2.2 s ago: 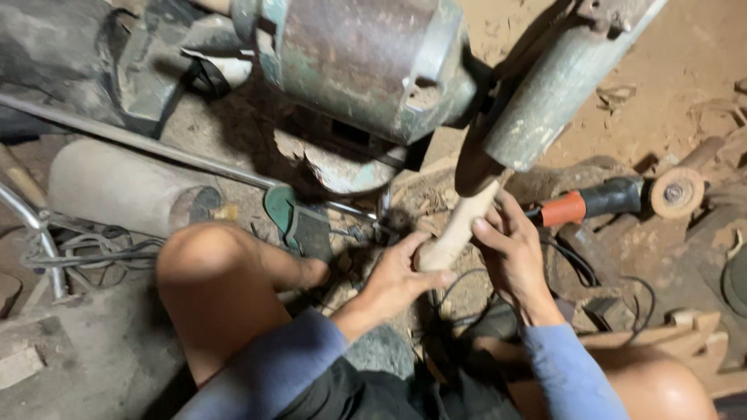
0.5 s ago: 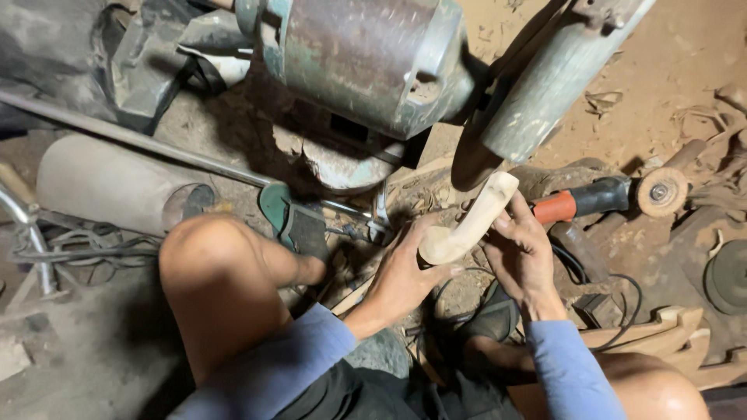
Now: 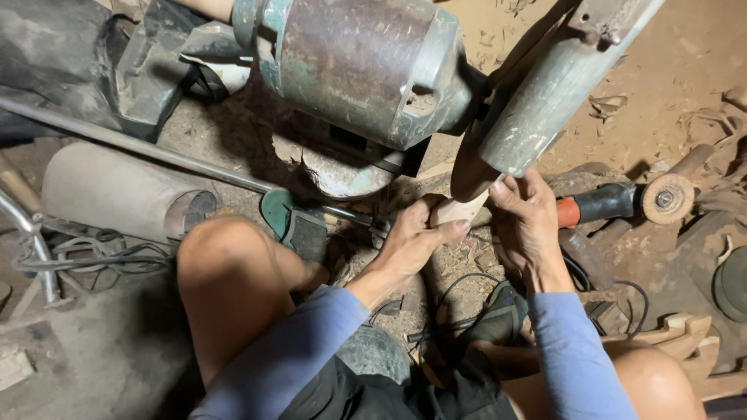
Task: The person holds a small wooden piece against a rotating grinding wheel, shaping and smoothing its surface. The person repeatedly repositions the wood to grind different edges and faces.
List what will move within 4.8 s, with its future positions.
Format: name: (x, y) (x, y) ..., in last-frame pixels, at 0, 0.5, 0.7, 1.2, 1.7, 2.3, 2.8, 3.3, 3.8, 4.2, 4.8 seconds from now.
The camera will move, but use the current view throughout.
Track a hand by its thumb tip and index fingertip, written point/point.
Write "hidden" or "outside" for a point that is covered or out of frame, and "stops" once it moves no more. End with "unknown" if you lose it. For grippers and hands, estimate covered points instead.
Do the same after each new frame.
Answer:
small curved pale wooden piece: (470, 203) (453, 214) (457, 221) (465, 218) (467, 207) (473, 200) (502, 198) (485, 191) (477, 196) (467, 201) (468, 225)
left hand: (464, 228)/(432, 226) (442, 256)/(438, 222) (445, 274)/(438, 249) (466, 273)/(451, 232) (474, 243)/(470, 221) (479, 232)/(474, 208) (480, 236)/(489, 222) (485, 215)/(488, 200) (479, 206)/(484, 198) (467, 221)/(473, 211) (457, 273)/(460, 247)
right hand: (493, 185)/(498, 150) (465, 215)/(474, 170) (470, 228)/(484, 180) (479, 223)/(486, 171) (483, 188)/(476, 167) (490, 173)/(489, 152) (509, 201)/(519, 164) (496, 180)/(496, 150) (484, 174)/(484, 156) (475, 186)/(474, 170) (465, 238)/(477, 197)

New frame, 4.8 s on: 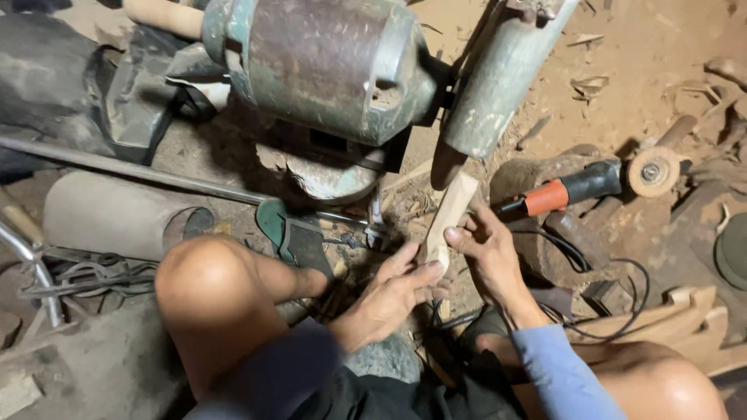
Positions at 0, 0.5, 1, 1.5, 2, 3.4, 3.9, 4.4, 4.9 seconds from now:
small curved pale wooden piece: (448, 219) (458, 186) (444, 189) (456, 214) (479, 210) (448, 203) (454, 193) (460, 181) (463, 206)
left hand: (439, 267)/(443, 243) (442, 225)/(442, 209) (431, 209)/(432, 203) (425, 237)/(442, 229) (442, 245)/(453, 224) (453, 254)/(450, 228) (461, 220)/(457, 199) (461, 201)/(462, 188) (473, 264)/(463, 226)
right hand: (447, 232)/(457, 192) (460, 194)/(475, 143) (454, 177)/(468, 132) (466, 208)/(463, 174) (502, 200)/(491, 168) (453, 205)/(466, 152) (464, 169)/(466, 137) (478, 162)/(479, 125) (470, 204)/(473, 146)

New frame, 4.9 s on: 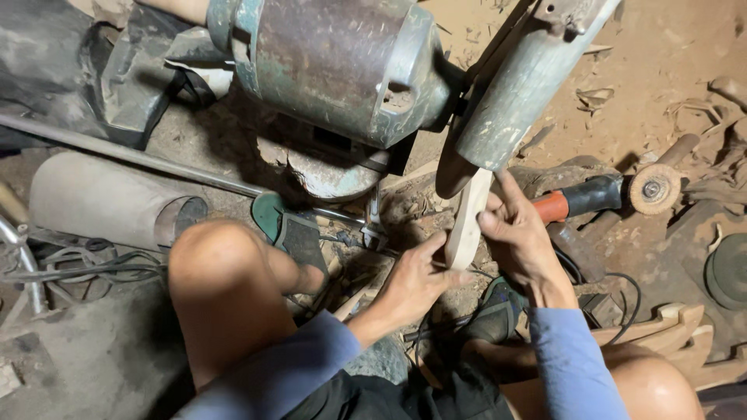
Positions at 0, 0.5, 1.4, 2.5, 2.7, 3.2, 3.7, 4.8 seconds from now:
small curved pale wooden piece: (469, 218) (450, 222) (456, 212) (478, 191) (490, 214) (469, 230) (465, 206) (448, 224)
left hand: (476, 279)/(467, 238) (458, 291)/(453, 254) (468, 252)/(462, 227) (480, 225)/(473, 202) (454, 255)/(446, 216) (432, 250)/(438, 204) (464, 237)/(450, 226) (453, 237)/(460, 221)
right hand: (478, 219)/(483, 157) (455, 219)/(462, 166) (469, 180)/(471, 151) (505, 161)/(489, 155) (506, 194)/(482, 180) (501, 222)/(479, 224) (483, 209)/(482, 180) (476, 197)/(480, 186)

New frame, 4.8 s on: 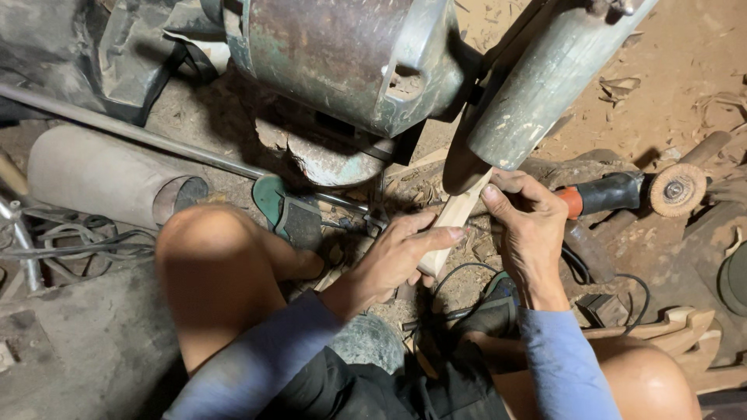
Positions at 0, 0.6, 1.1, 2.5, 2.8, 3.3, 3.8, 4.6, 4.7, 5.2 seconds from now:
small curved pale wooden piece: (453, 220) (437, 217) (444, 221) (454, 200) (453, 195) (454, 194) (455, 192) (458, 199) (460, 199) (468, 208)
left hand: (458, 235)/(465, 218) (437, 221)/(436, 238) (439, 248)/(419, 225) (408, 212)/(416, 187) (413, 206)/(422, 185) (412, 206)/(417, 192) (418, 207)/(408, 213) (435, 223)/(437, 190) (441, 225)/(442, 191) (479, 245)/(472, 232)
right hand: (483, 193)/(488, 181) (477, 199)/(484, 191) (487, 222)/(485, 197) (470, 220)/(486, 186) (466, 213)/(485, 181) (462, 214)/(485, 186) (466, 216)/(486, 182) (472, 219)/(483, 181) (474, 216)/(482, 178) (486, 202)/(483, 178)

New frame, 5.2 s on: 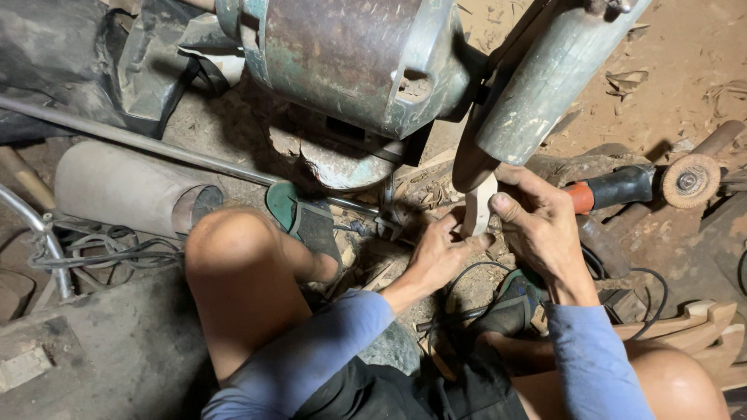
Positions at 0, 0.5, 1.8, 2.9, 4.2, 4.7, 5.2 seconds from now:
small curved pale wooden piece: (477, 207) (482, 224) (492, 211) (499, 216) (483, 190) (494, 172) (513, 173)
left hand: (490, 243)/(481, 230) (492, 251)/(492, 243) (485, 263)/(470, 216) (482, 278)/(481, 245) (492, 218)/(497, 221) (498, 185)/(502, 184) (521, 214)/(524, 194)
right hand: (495, 199)/(491, 175) (496, 194)/(494, 178) (530, 199)/(500, 187) (503, 238)/(528, 161) (499, 165)/(505, 129) (515, 141)/(515, 116) (532, 160)/(519, 129)

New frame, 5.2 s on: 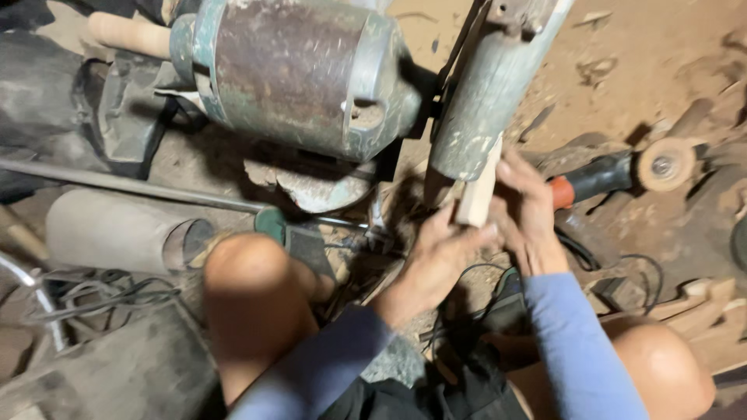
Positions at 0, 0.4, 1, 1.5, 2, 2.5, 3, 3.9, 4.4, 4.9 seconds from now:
small curved pale wooden piece: (481, 184) (487, 204) (459, 196) (461, 184) (458, 187) (443, 217) (437, 227) (474, 243) (473, 237) (471, 195)
left hand: (489, 227)/(493, 205) (489, 263)/(486, 236) (467, 222)/(473, 227) (466, 194)/(467, 205) (463, 202)/(463, 212) (446, 243)/(452, 250) (433, 275)/(440, 287) (464, 311)/(448, 278) (475, 307)/(458, 280) (482, 245)/(476, 238)
right hand: (498, 170)/(484, 139) (514, 211)/(489, 160) (477, 165)/(467, 133) (483, 147)/(476, 128) (479, 157)/(474, 129) (460, 189)/(462, 151) (448, 221)/(458, 174) (488, 256)/(485, 199) (483, 245)/(476, 195) (480, 203)/(478, 159)

